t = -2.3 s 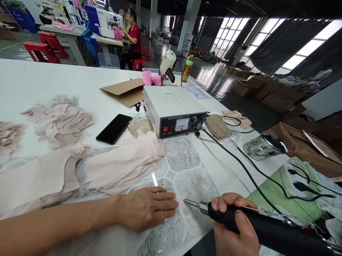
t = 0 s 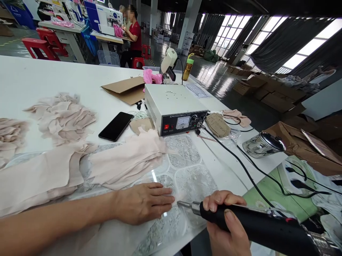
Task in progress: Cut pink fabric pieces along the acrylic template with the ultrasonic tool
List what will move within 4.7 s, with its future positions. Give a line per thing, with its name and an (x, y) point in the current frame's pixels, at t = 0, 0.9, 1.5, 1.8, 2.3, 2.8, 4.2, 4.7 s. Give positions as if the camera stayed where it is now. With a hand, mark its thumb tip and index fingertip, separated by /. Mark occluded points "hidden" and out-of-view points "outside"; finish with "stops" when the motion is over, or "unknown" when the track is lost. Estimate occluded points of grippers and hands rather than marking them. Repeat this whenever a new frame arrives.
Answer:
black handheld ultrasonic cutter: (258, 229) (268, 225) (269, 225) (268, 220) (275, 215) (273, 212) (257, 222) (253, 222)
sheer pale pink fabric piece: (113, 234) outside (106, 245) (111, 241) (129, 220) (131, 212) (103, 228) (104, 231)
left hand: (163, 216)/(173, 209) (157, 218)/(165, 213) (161, 209)/(166, 206) (168, 207)/(174, 206) (167, 212)/(179, 202) (165, 209)/(179, 199) (164, 214)/(176, 208) (165, 214)/(175, 209)
right hand: (230, 208)/(229, 207) (237, 205)/(237, 197) (238, 204)/(240, 197) (236, 199)/(240, 193) (238, 193)/(242, 189) (240, 191)/(241, 186) (229, 205)/(227, 198) (223, 206)/(223, 202)

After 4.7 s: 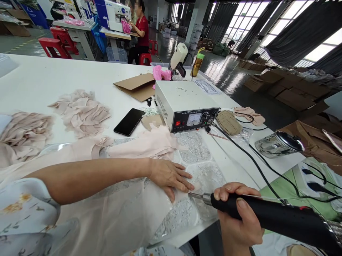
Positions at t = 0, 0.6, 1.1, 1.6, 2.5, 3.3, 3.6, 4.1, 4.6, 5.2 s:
black handheld ultrasonic cutter: (270, 215) (261, 217) (253, 220) (250, 223) outside outside outside outside outside outside
sheer pale pink fabric piece: (124, 215) (126, 216) (125, 216) (125, 217) (124, 222) (139, 239) (139, 242) (138, 230) (140, 234) (143, 234)
left hand: (178, 205)/(187, 201) (172, 203)/(185, 202) (172, 202)/(183, 203) (172, 203)/(178, 204) (180, 208)/(178, 196) (180, 208)/(183, 202) (178, 212)/(183, 210) (177, 185)/(174, 189) (179, 191)/(178, 194) (179, 195)/(177, 198)
right hand: (239, 199)/(238, 196) (234, 201)/(235, 197) (230, 204)/(230, 201) (227, 203)/(227, 201) (274, 239)/(269, 229) (269, 223)/(270, 216) (258, 208)/(259, 202) (272, 216)/(275, 209) (271, 216)/(273, 207) (234, 211)/(230, 198)

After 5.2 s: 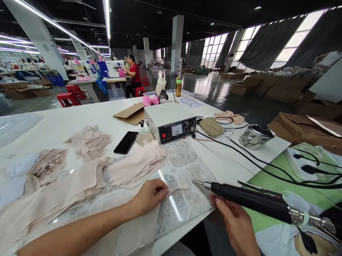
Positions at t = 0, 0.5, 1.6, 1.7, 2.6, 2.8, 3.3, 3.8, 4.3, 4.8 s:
sheer pale pink fabric piece: (139, 229) (140, 231) (140, 234) (140, 235) (143, 236) (144, 233) (147, 231) (151, 234) (153, 235) (152, 231)
left hand: (168, 193)/(168, 197) (169, 198)/(168, 201) (169, 205)/(169, 210) (169, 207)/(169, 211) (178, 204)/(172, 205) (178, 199)/(170, 205) (173, 202)/(169, 206) (175, 203)/(177, 208) (166, 207)/(170, 212) (169, 202)/(172, 208)
right hand: (217, 199)/(218, 192) (172, 202)/(170, 200) (173, 207)/(170, 210) (172, 207)/(170, 210) (175, 205)/(175, 210) (176, 205)/(176, 211) (174, 204)/(176, 210) (177, 206)/(179, 212) (180, 210)/(181, 214) (176, 208)/(176, 210)

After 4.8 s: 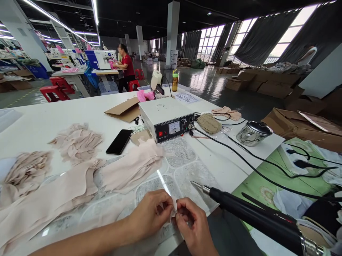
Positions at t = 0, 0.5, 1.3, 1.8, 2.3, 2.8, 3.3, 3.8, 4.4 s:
sheer pale pink fabric piece: (150, 243) (158, 245) (157, 237) (155, 230) (159, 215) (162, 209) (162, 205) (160, 205) (157, 208)
left hand: (168, 208)/(171, 214) (161, 216)/(161, 219) (170, 214)/(175, 210) (173, 201)/(173, 205) (174, 205)/(185, 195) (178, 203)/(184, 194) (174, 203)/(178, 195) (174, 205)/(172, 195) (173, 205)/(171, 196)
right hand: (175, 214)/(175, 216) (177, 211)/(178, 218) (194, 199)/(187, 191) (193, 195)/(186, 185) (193, 195)/(187, 180) (194, 193)/(188, 179) (194, 192)/(188, 178) (195, 194)/(189, 185) (194, 202)/(184, 198)

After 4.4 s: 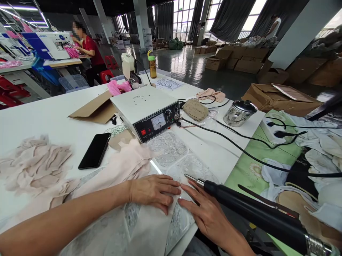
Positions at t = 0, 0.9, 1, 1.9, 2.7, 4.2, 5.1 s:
black handheld ultrasonic cutter: (254, 213) (254, 213) (254, 213) (254, 213) (261, 198) (243, 193) (238, 194)
sheer pale pink fabric piece: (152, 226) (151, 227) (151, 226) (151, 225) (148, 230) stops
right hand: (192, 205)/(180, 203) (193, 204)/(179, 204) (193, 205)/(179, 204) (195, 206)/(180, 204) (239, 187)/(236, 176) (215, 185)/(217, 183) (210, 189)/(211, 188)

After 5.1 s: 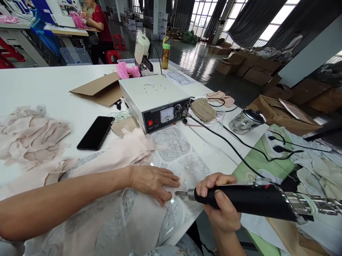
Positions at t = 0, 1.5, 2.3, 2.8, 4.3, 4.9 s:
black handheld ultrasonic cutter: (247, 199) (251, 203) (246, 195) (241, 206) (278, 230) (279, 241)
sheer pale pink fabric piece: (143, 220) (143, 222) (144, 222) (142, 224) (135, 248) outside
left hand: (165, 207)/(166, 201) (163, 207)/(163, 199) (164, 203)/(158, 202) (164, 204)/(157, 205) (176, 231)/(181, 214) (152, 223)/(164, 216)
right hand: (220, 190)/(220, 189) (221, 189)/(222, 186) (219, 183)/(219, 181) (214, 197)/(213, 191) (257, 213)/(253, 207) (250, 226)/(249, 217)

